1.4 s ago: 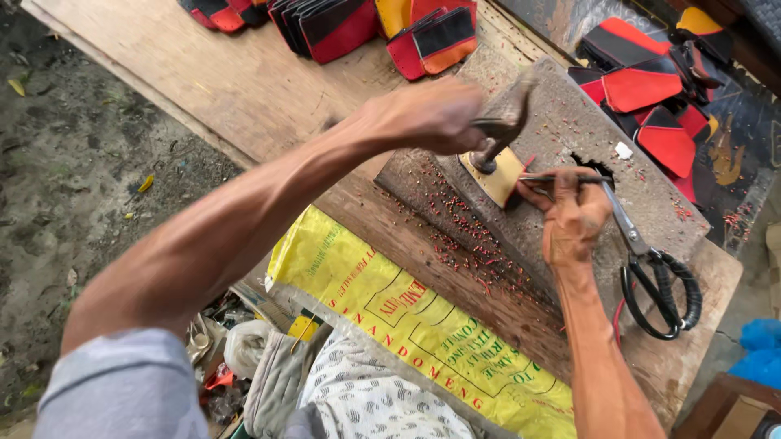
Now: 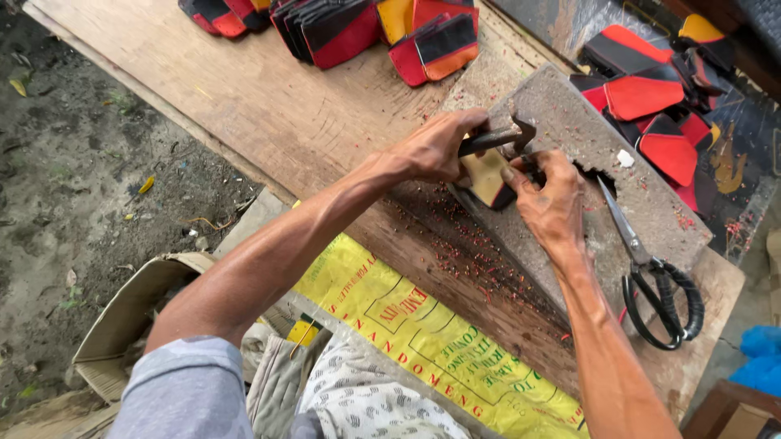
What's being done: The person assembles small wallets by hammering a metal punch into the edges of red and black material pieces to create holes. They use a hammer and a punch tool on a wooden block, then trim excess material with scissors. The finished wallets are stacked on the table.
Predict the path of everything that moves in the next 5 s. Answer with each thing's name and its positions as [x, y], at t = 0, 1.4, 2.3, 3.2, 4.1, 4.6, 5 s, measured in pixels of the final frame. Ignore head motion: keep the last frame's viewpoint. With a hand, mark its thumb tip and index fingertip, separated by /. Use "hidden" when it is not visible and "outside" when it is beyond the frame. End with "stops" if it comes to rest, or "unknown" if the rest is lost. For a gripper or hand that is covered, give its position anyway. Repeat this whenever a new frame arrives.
metal claw hammer: [478, 141] [489, 132] [445, 149] [441, 128] [475, 143] [480, 138] [461, 98]
metal hole punch: [527, 165] [521, 180] [576, 175] [584, 196] [525, 190] [532, 185] [519, 181]
red and black wallet piece with tan back: [489, 178] [480, 172] [488, 178] [488, 178] [505, 188] [493, 190] [488, 196]
left hand: [468, 177]/[475, 140] [469, 174]/[479, 143] [459, 171]/[440, 161] [450, 138]/[451, 112] [487, 187]/[471, 162] [487, 178]/[467, 158] [485, 123]/[473, 121]
right hand: [510, 170]/[522, 162] [501, 177]/[511, 179] [563, 166]/[561, 167] [579, 184]/[575, 189] [517, 185]/[516, 188] [532, 177]/[526, 180] [508, 179]/[509, 183]

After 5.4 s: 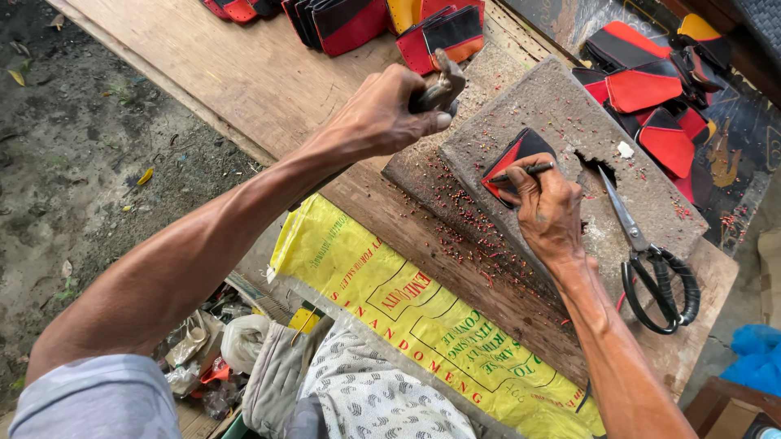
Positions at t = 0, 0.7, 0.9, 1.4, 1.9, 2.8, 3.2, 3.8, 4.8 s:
metal claw hammer: [423, 99] [473, 114] [525, 110] [584, 74] [566, 48] [506, 122] [511, 127] [519, 134] [510, 134]
red and black wallet piece with tan back: [517, 163] [527, 160] [530, 163] [536, 163] [543, 160] [514, 175] [518, 177] [523, 181] [529, 172]
left hand: [447, 121]/[428, 120] [500, 133]/[470, 141] [552, 135]/[567, 89] [570, 111]/[574, 81] [561, 124]/[555, 102] [529, 144]/[490, 139] [576, 137]/[570, 133] [533, 154]/[489, 150] [511, 152]/[482, 156]
right hand: [513, 167]/[512, 172] [492, 170]/[504, 173] [497, 170]/[506, 174] [505, 175]/[510, 175] [503, 176]/[503, 165] [509, 170]/[510, 170] [510, 183]/[515, 187] [519, 172]/[523, 169] [516, 172]/[521, 176]

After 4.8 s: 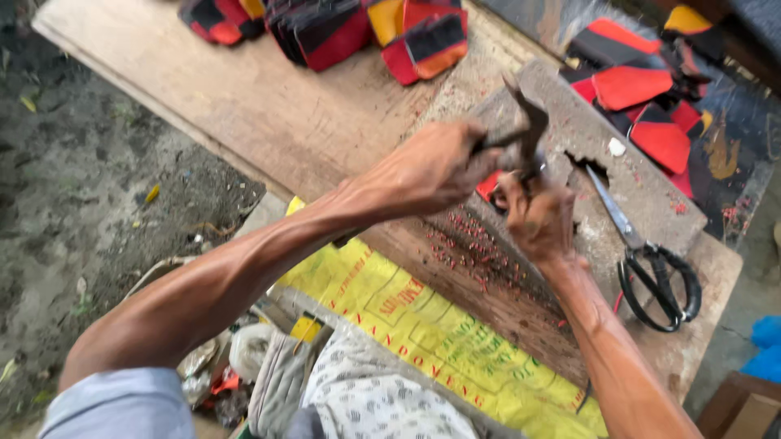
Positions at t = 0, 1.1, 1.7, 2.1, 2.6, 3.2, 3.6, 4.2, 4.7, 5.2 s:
metal claw hammer: [494, 141] [474, 144] [471, 128] [471, 118] [474, 108] [387, 126] [499, 86] [498, 99] [498, 108] [518, 104]
metal hole punch: [527, 178] [684, 162] [537, 192] [539, 183] [510, 176] [501, 169] [496, 169] [495, 170] [505, 170] [504, 173]
red and black wallet piece with tan back: [495, 183] [510, 171] [494, 174] [498, 163] [492, 159] [488, 157] [490, 162] stops
left hand: [496, 160]/[469, 164] [488, 184]/[475, 142] [464, 169]/[453, 147] [471, 160]/[455, 146] [489, 137]/[460, 122] [408, 152]/[370, 155] [510, 114]/[479, 111] [509, 145]/[500, 134] [509, 131]/[471, 132] [528, 128]/[499, 121]
right hand: [506, 178]/[512, 181] [668, 154]/[658, 158] [538, 181]/[526, 186] [533, 179]/[529, 180] [498, 172]/[500, 179] [489, 163]/[491, 173] [480, 165]/[483, 175] [484, 167]/[488, 174] [492, 167]/[496, 176] [490, 170]/[494, 179]

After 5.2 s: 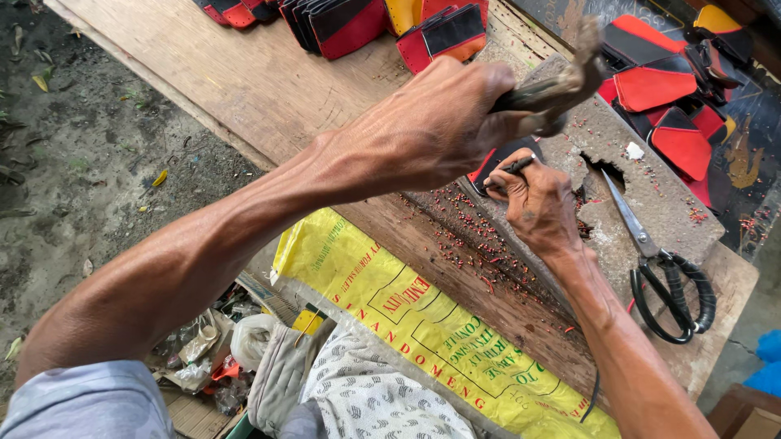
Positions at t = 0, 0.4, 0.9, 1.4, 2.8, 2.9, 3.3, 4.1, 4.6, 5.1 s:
metal claw hammer: [527, 98] [521, 119] [580, 21] hidden [488, 135] [486, 132] [489, 66] [524, 132] [556, 56] [495, 109]
metal hole punch: [511, 169] [513, 170] [508, 172] [510, 170] [527, 166] [523, 166] [522, 169] [500, 187] [503, 165] [516, 162]
red and black wallet piece with tan back: [500, 161] [490, 179] [498, 166] [499, 181] [501, 161] [499, 160] [502, 167] [496, 187] [493, 177] [497, 165]
left hand: [537, 123]/[506, 115] [534, 135]/[496, 131] [569, 69]/[567, 55] [590, 66]/[593, 43] [472, 161]/[468, 134] [471, 158]/[476, 127] [474, 92]/[472, 72] [526, 150]/[492, 141] [533, 87]/[518, 78] [491, 135]/[461, 135]
right hand: [497, 167]/[500, 176] [498, 171]/[497, 177] [494, 171]/[499, 180] [500, 171]/[499, 176] [515, 162]/[512, 169] [511, 165]/[509, 172] [507, 166]/[507, 174] [501, 166]/[501, 172] stops

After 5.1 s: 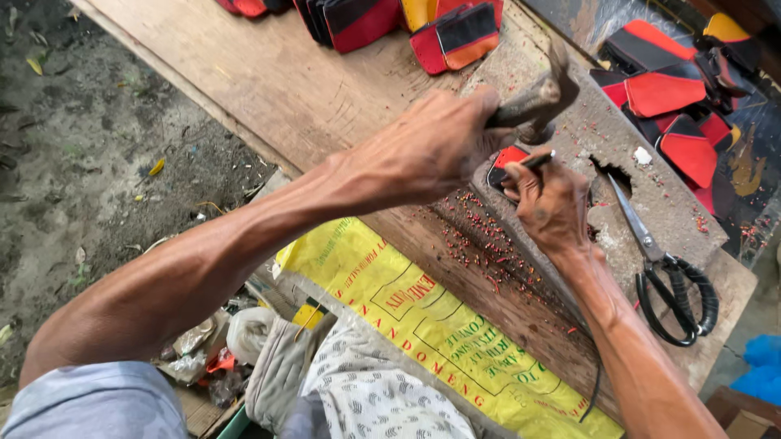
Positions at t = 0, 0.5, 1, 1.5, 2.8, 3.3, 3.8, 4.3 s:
metal claw hammer: [512, 111] [513, 122] [569, 120] [595, 72] [470, 130] [419, 114] [482, 106] [561, 89]
left hand: [507, 138]/[476, 136] [508, 142]/[480, 134] [563, 144]/[541, 125] [586, 118]/[582, 78] [466, 155]/[465, 130] [427, 139]/[417, 126] [489, 125]/[459, 129] [534, 142]/[513, 116]
right hand: [510, 170]/[516, 176] [518, 169]/[522, 174] [519, 174]/[520, 176] [516, 181]/[518, 181] [526, 155]/[522, 162] [516, 157]/[512, 165] [504, 157]/[507, 164] [508, 163]/[506, 165]

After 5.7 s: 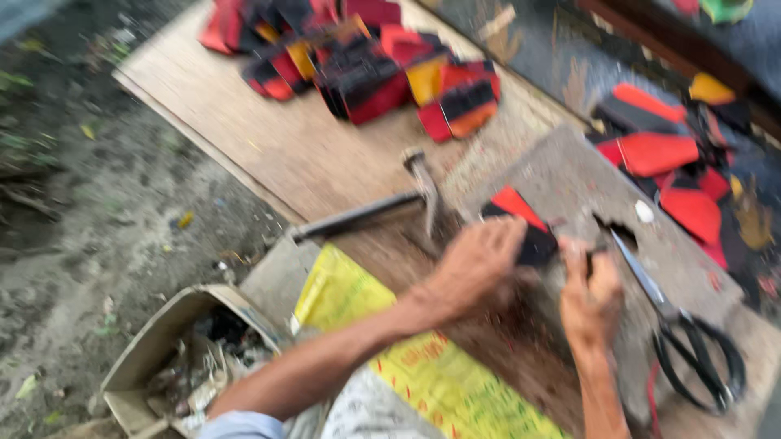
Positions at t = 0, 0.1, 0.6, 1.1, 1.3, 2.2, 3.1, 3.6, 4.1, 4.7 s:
metal hole punch: [586, 251] [594, 274] [589, 284] [597, 290] [611, 300] [748, 186] [658, 242] [644, 245] [641, 260] [634, 265]
red and black wallet piece with tan back: [522, 226] [514, 226] [408, 127] [407, 137] stops
red wallet piece with black corner: [658, 152] [658, 152] [658, 152] [658, 152] [658, 152] [705, 178] [653, 219] [618, 240] [602, 270] [596, 283]
left hand: [530, 269]/[525, 222] [541, 295]/[537, 229] [394, 114]/[376, 111] [434, 193]/[437, 176] [475, 242]/[483, 234] [534, 215]/[567, 208] [589, 222]/[597, 223] [557, 262]/[543, 257] [540, 279]/[544, 270] [540, 282]/[550, 259]
right hand: [574, 250]/[569, 249] [601, 259]/[584, 258] [594, 276]/[580, 277] [600, 283]/[588, 277] [604, 292]/[599, 277] [689, 201]/[723, 203] [609, 237]/[626, 247] [604, 245]/[616, 241] [599, 265]/[613, 262] [593, 272]/[598, 267]

